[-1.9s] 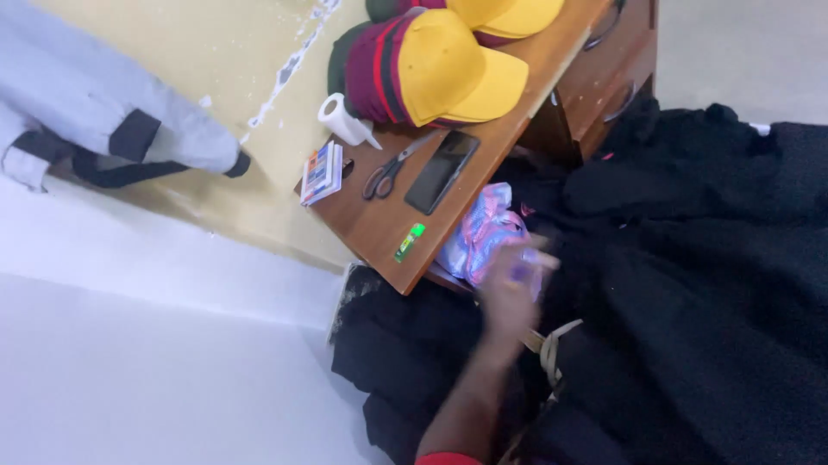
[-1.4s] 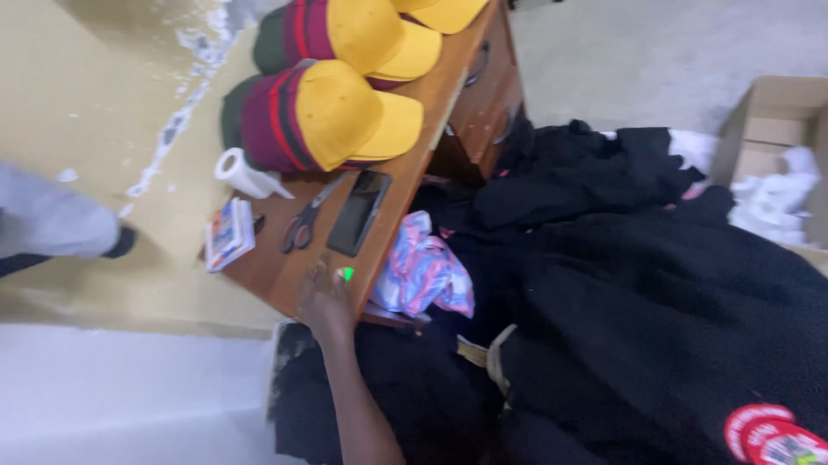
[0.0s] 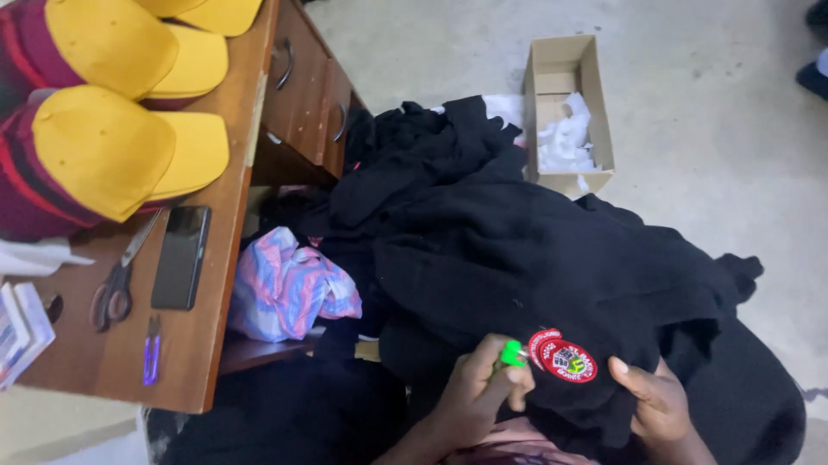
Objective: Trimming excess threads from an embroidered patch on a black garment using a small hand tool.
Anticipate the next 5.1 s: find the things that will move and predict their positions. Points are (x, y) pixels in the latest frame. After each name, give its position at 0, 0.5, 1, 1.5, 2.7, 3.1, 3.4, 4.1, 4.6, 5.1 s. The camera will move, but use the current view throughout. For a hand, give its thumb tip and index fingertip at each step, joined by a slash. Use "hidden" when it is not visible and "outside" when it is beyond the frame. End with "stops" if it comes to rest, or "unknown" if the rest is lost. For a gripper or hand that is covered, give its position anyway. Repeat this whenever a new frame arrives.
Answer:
left hand: (524, 366)/(524, 369) (509, 329)/(516, 361) (511, 328)/(506, 368) (518, 335)/(513, 367) (540, 351)/(523, 381) (542, 337)/(533, 372) (530, 335)/(528, 371) (511, 331)/(494, 365) (526, 315)/(508, 348) (540, 319)/(519, 350)
right hand: (614, 363)/(599, 318) (612, 369)/(592, 329) (611, 374)/(591, 337) (612, 370)/(590, 329) (603, 367)/(578, 330) (600, 366)/(573, 333) (611, 349)/(591, 319) (613, 351)/(594, 319) (608, 357)/(589, 325) (608, 355)/(583, 326)

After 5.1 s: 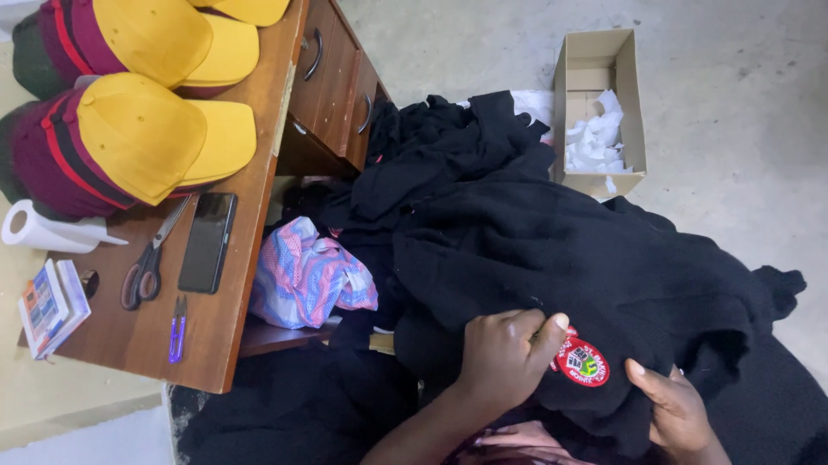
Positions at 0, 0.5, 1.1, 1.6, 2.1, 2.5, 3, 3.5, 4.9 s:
green lighter: hidden (461, 338) (501, 276) (518, 292) (223, 287) (198, 307) (200, 299) stops
purple thread snips: (177, 331) (177, 331) (177, 331) (177, 331) (177, 331) (177, 331) (139, 348) (345, 196) (335, 299)
black sweater with red patch: (569, 294) (570, 304) (583, 301) (583, 327) (489, 295) (446, 281) (444, 266) (463, 227) hidden
black sweater with red patch: (437, 160) (437, 160) (437, 160) (437, 160) (437, 160) (437, 160) (437, 160) (437, 160) (580, 285)
left hand: (560, 320)/(536, 350) (500, 342)/(491, 293) (535, 276)/(547, 275) (517, 306)/(519, 295) (243, 307)/(226, 295) (199, 328)/(180, 303) (130, 348)/(138, 353) (358, 194)/(328, 201) (328, 290)/(318, 283)
right hand: (628, 362)/(603, 331) (627, 368)/(619, 337) (605, 374)/(612, 327) unknown

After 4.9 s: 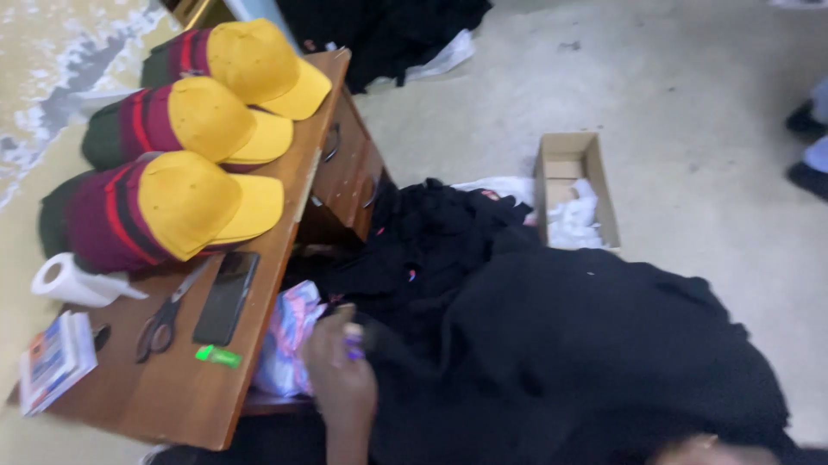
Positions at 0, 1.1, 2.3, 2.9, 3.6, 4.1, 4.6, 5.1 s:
purple thread snips: (353, 346) (264, 284) (536, 433) (444, 452) (555, 459) (556, 409) (558, 400) (562, 396)
black sweater with red patch: (569, 349) (480, 165) (581, 359) (550, 366) stops
left hand: (354, 331)/(346, 326) (302, 267)/(298, 255) (516, 405)/(531, 401) (466, 441)/(482, 446) (572, 437)/(596, 421) (572, 407)/(561, 359) (570, 401)/(566, 369) (567, 395)/(574, 369)

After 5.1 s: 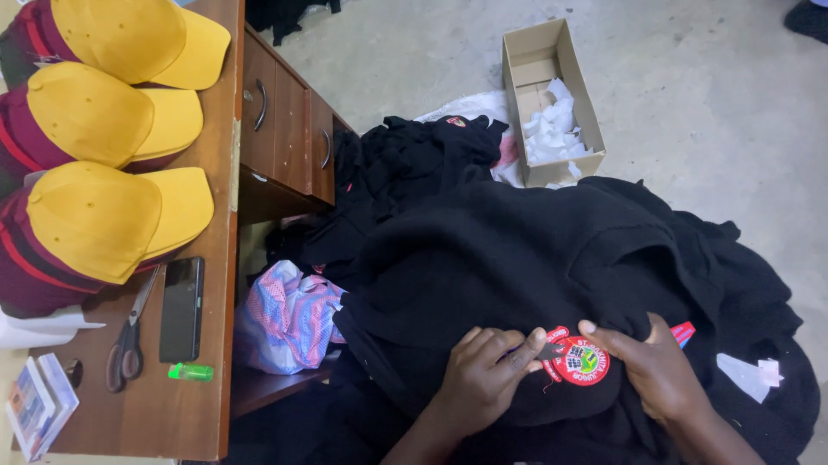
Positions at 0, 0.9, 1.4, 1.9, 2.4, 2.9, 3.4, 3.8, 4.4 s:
purple thread snips: (537, 355) (544, 348) (545, 360) (556, 361) (556, 360) (566, 360) (554, 352) (555, 347) (524, 346)
left hand: (540, 358)/(541, 333) (536, 349)/(540, 325) (548, 371)/(540, 339) (558, 368)/(547, 338) (558, 366)/(548, 338) (563, 360)/(562, 341) (552, 360)/(543, 337) (553, 358)/(545, 336) (539, 349)/(545, 333)
right hand: (577, 326)/(573, 325) (578, 332)/(575, 323) (582, 326)/(575, 322) (586, 327)/(578, 325) (586, 327)/(577, 315) (591, 324)/(581, 309) (596, 325)/(585, 308) (595, 322)/(582, 305) (597, 318)/(577, 304)

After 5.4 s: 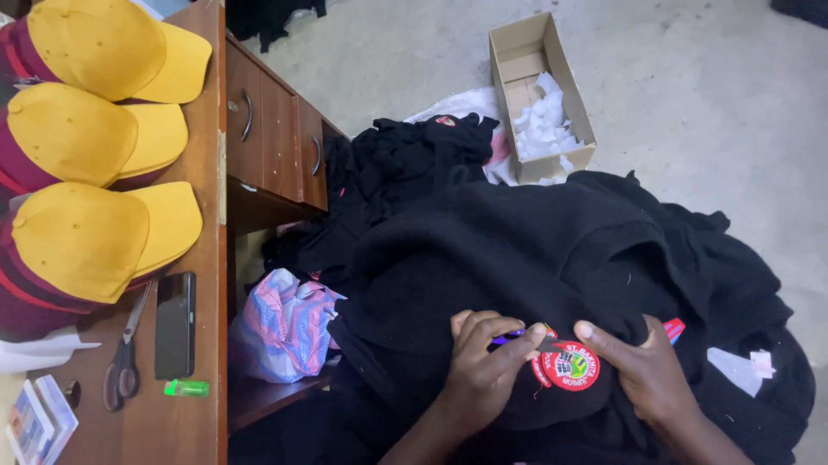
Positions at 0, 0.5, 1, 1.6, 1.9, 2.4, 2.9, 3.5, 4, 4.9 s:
purple thread snips: (523, 341) (517, 346) (525, 348) (528, 346) (527, 345) (526, 352) (526, 353) (518, 362) stops
left hand: (532, 341)/(539, 331) (534, 348)/(534, 333) (537, 341)/(542, 333) (536, 343)/(541, 334) (537, 340)/(544, 332) (537, 353)/(543, 341) (534, 355)/(542, 343) (523, 359)/(533, 349) (525, 361)/(535, 348) (532, 356)/(532, 344)

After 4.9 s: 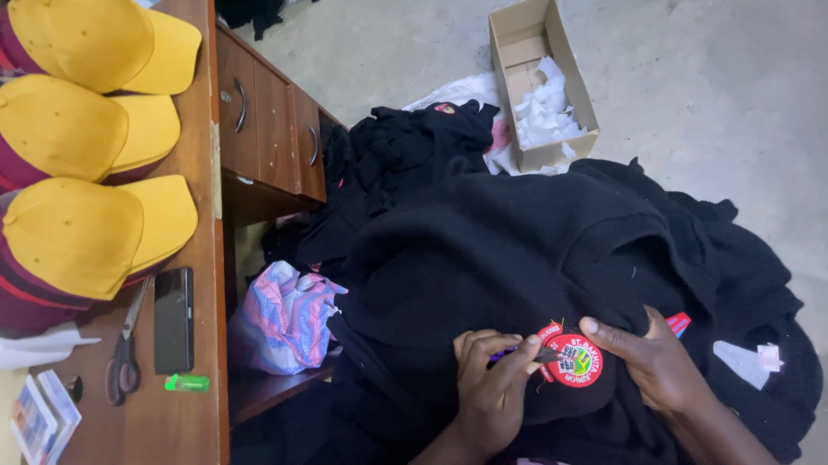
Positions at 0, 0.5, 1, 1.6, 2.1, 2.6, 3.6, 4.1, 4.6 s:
purple thread snips: (523, 355) (526, 362) (528, 362) (529, 358) (532, 359) (529, 364) (533, 366) (529, 362) (548, 415)
left hand: (536, 354)/(536, 342) (539, 359)/(538, 345) (539, 360)/(543, 351) (535, 358)/(540, 344) (535, 358)/(544, 346) (540, 362)/(542, 348) (540, 362)/(547, 351) (535, 357)/(544, 348) (563, 418)/(550, 391)
right hand: (579, 325)/(566, 307) (582, 325)/(572, 309) (581, 325)/(573, 313) (581, 324)/(572, 313) (581, 327)/(572, 319) (580, 324)/(574, 319) (581, 323)/(577, 317) (591, 336)/(575, 319) (585, 351)/(564, 330)

